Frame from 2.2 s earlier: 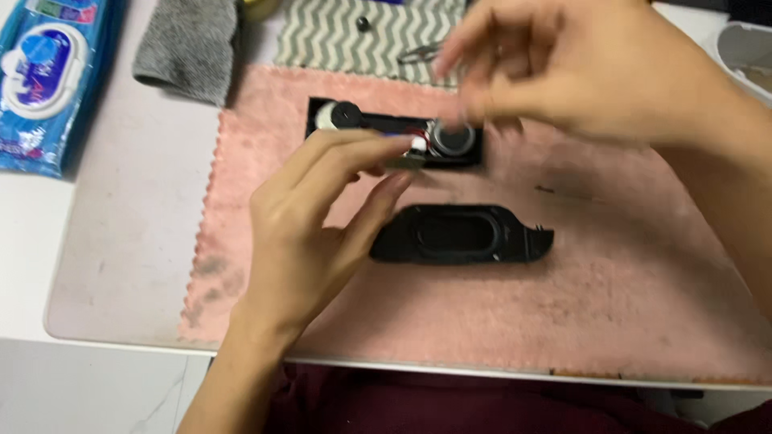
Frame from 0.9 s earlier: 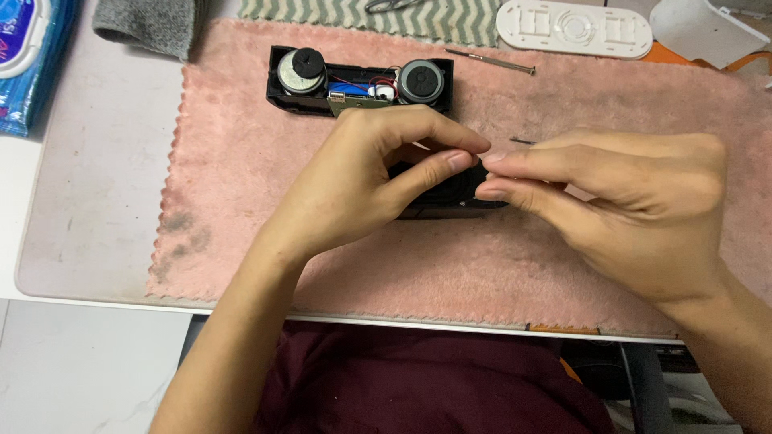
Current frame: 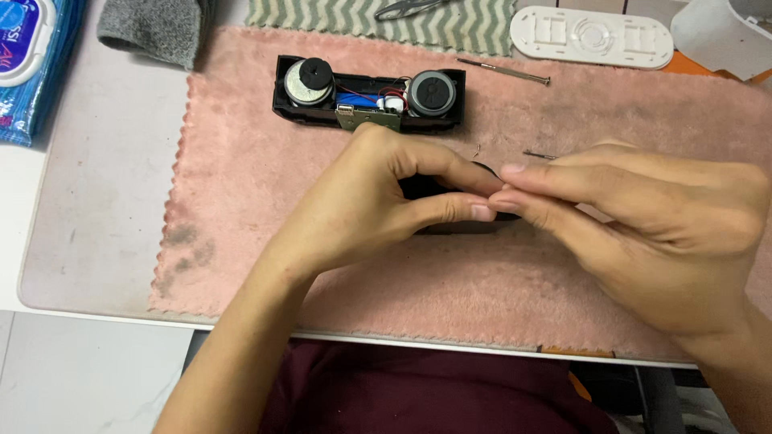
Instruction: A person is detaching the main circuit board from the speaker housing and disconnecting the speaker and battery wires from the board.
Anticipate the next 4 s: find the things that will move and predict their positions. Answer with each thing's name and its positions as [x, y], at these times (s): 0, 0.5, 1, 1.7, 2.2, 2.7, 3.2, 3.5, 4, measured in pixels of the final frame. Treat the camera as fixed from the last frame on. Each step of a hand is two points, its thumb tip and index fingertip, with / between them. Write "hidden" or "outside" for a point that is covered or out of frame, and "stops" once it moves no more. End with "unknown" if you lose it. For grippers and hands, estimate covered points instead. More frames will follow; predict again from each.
left hand: [494, 221]/[507, 203] [499, 222]/[506, 216] [499, 223]/[505, 214] [499, 219]/[503, 213] [517, 216]/[517, 219] [508, 212]/[470, 213] [508, 214]/[471, 218] [513, 213]/[480, 226] [525, 220]/[504, 208]
right hand: [499, 193]/[512, 174] [500, 194]/[514, 172] [502, 199]/[516, 175] [497, 201]/[514, 173] [501, 193]/[511, 173] [499, 196]/[512, 176] [508, 203]/[514, 187] [503, 211]/[507, 196] [511, 218]/[510, 181]

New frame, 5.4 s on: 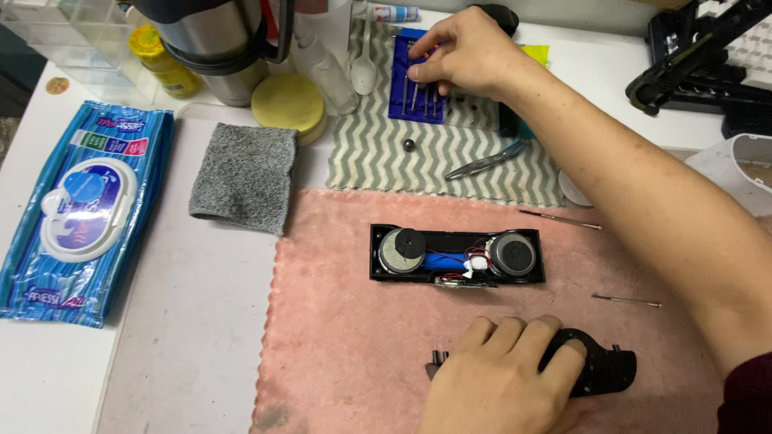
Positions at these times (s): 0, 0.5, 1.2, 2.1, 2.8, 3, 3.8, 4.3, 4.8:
black speaker cover with oval radiator: [543, 362] [548, 362] [556, 367] [524, 373] [526, 382] [529, 392] [534, 409] [550, 427] [542, 420]
silver precision screwdriver: [416, 89] [431, 94] stops
left hand: [595, 405]/[572, 355] [600, 406]/[571, 357] [595, 414]/[568, 332] [581, 394]/[557, 340] [575, 405]/[548, 368] [585, 423]/[553, 390] outside outside outside/[530, 399]
right hand: [408, 81]/[411, 68] [420, 55]/[416, 53] [469, 78]/[464, 75] [602, 422]/[584, 348] [599, 426]/[601, 365] [600, 433]/[606, 368] outside/[620, 419] outside outside

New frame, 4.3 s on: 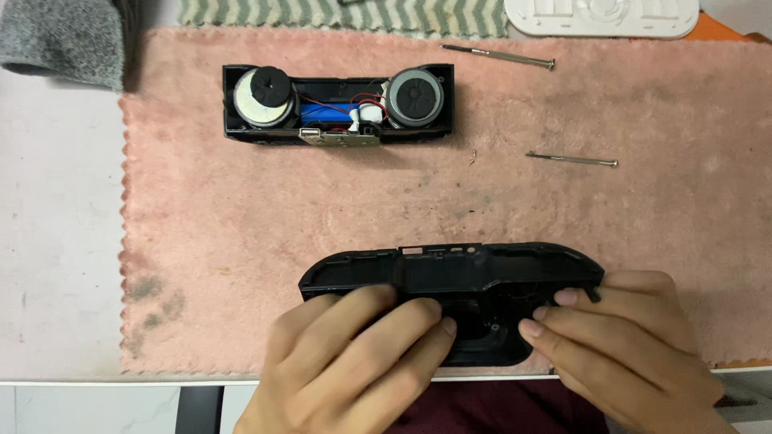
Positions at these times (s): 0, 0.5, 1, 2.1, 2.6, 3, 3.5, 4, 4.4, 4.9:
black speaker cover with oval radiator: [452, 299] [444, 293] [425, 242] [405, 237] [413, 233] [412, 228] [412, 228] [424, 230] stops
silver precision screwdriver: outside outside outside hidden hidden hidden [445, 183] [499, 217] [503, 213] [495, 205]
left hand: [423, 335]/[450, 330] [366, 319]/[376, 261] [408, 283]/[381, 234] [311, 189]/[249, 255] [332, 191]/[267, 252] [301, 164]/[291, 210] [438, 218]/[430, 183] [530, 287]/[513, 272] [528, 312]/[525, 274] [521, 305]/[528, 276]
right hand: [535, 351]/[519, 335] [511, 339]/[504, 332] [493, 250]/[470, 213] outside unknown

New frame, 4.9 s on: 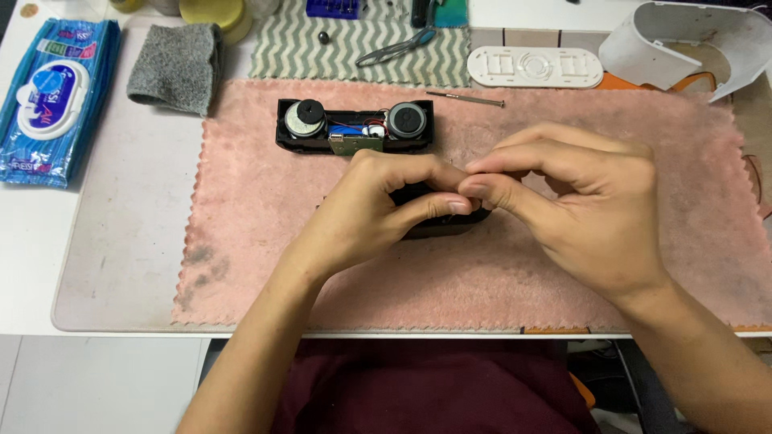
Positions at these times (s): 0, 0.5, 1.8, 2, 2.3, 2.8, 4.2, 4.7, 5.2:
black speaker cover with oval radiator: [416, 207] [413, 207] [415, 217] [412, 218] [410, 219] [398, 214] stops
left hand: [471, 214]/[477, 203] [465, 217]/[467, 212] [461, 226]/[433, 230] [464, 225]/[428, 228] [463, 229]/[423, 228] [427, 276]/[418, 194] unknown
right hand: [461, 190]/[474, 174] [457, 200]/[461, 182] [474, 233]/[483, 237] [469, 232]/[491, 235] [513, 215]/[478, 228] [454, 228]/[498, 221] [449, 255]/[505, 235] [530, 212]/[498, 251] [467, 255]/[514, 243]

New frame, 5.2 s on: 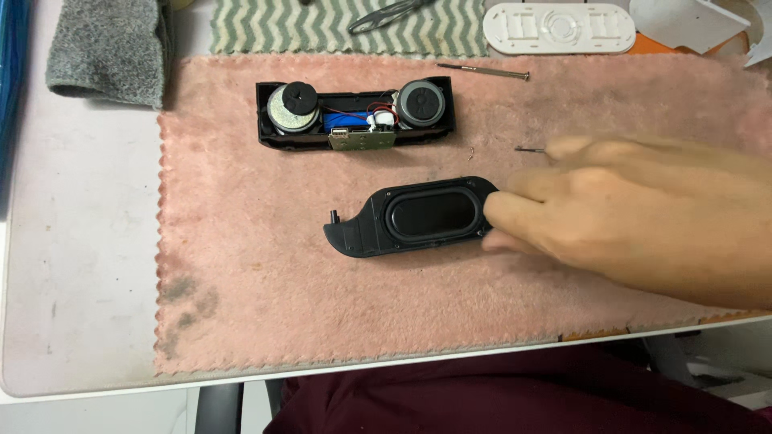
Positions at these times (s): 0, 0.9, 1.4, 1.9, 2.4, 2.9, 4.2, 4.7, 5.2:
silver precision screwdriver: hidden [388, 187] [432, 186] [473, 185] [497, 174] hidden hidden hidden hidden
thin silver precision screwdriver: [533, 149] [533, 149] [533, 149] [533, 149] [533, 149] [533, 149] [533, 149] [533, 149] [564, 154]
left hand: outside [394, 219]/[403, 202] [398, 221]/[406, 203] [394, 209]/[399, 192] [368, 195]/[397, 191] [392, 212]/[401, 203] [393, 230]/[402, 208] [419, 222]/[406, 212] [417, 226]/[411, 207]
right hand: [506, 258]/[562, 242] [396, 182]/[412, 177] [386, 205]/[461, 182] [464, 185]/[471, 187] [493, 164]/[500, 174] outside outside outside [557, 181]/[555, 174]

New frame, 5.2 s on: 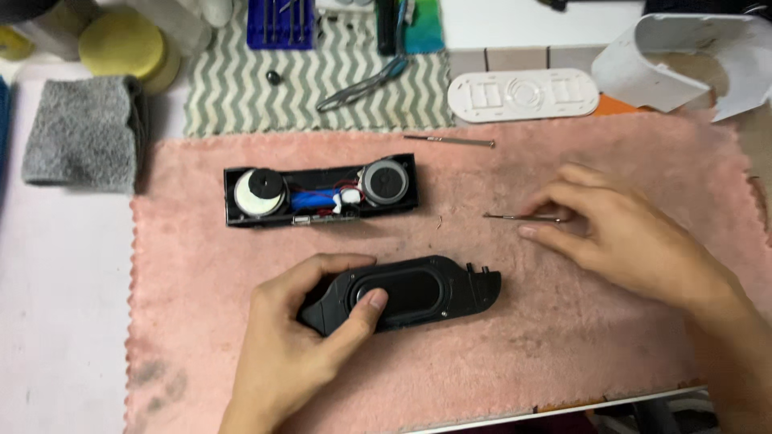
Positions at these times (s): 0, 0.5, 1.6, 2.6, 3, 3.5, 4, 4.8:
black speaker cover with oval radiator: [401, 294] [396, 287] [382, 292] [392, 289] [392, 281] [393, 281] [391, 302] [388, 325]
thin silver precision screwdriver: [527, 218] [558, 283] hidden [483, 253] [483, 247] [483, 245] [505, 254] [503, 315]
left hand: [378, 302]/[374, 279] [374, 294]/[375, 266] [373, 298]/[378, 270] [375, 292]/[378, 265] [376, 280]/[377, 257] [379, 286]/[377, 250] [386, 356]/[364, 291] [377, 370]/[374, 306]
right hand: [525, 241]/[524, 230] [526, 281]/[513, 261] [451, 289]/[452, 272] [466, 248]/[461, 266] [466, 238]/[461, 254] [465, 235]/[461, 250] [494, 257]/[478, 255] [502, 320]/[487, 316]

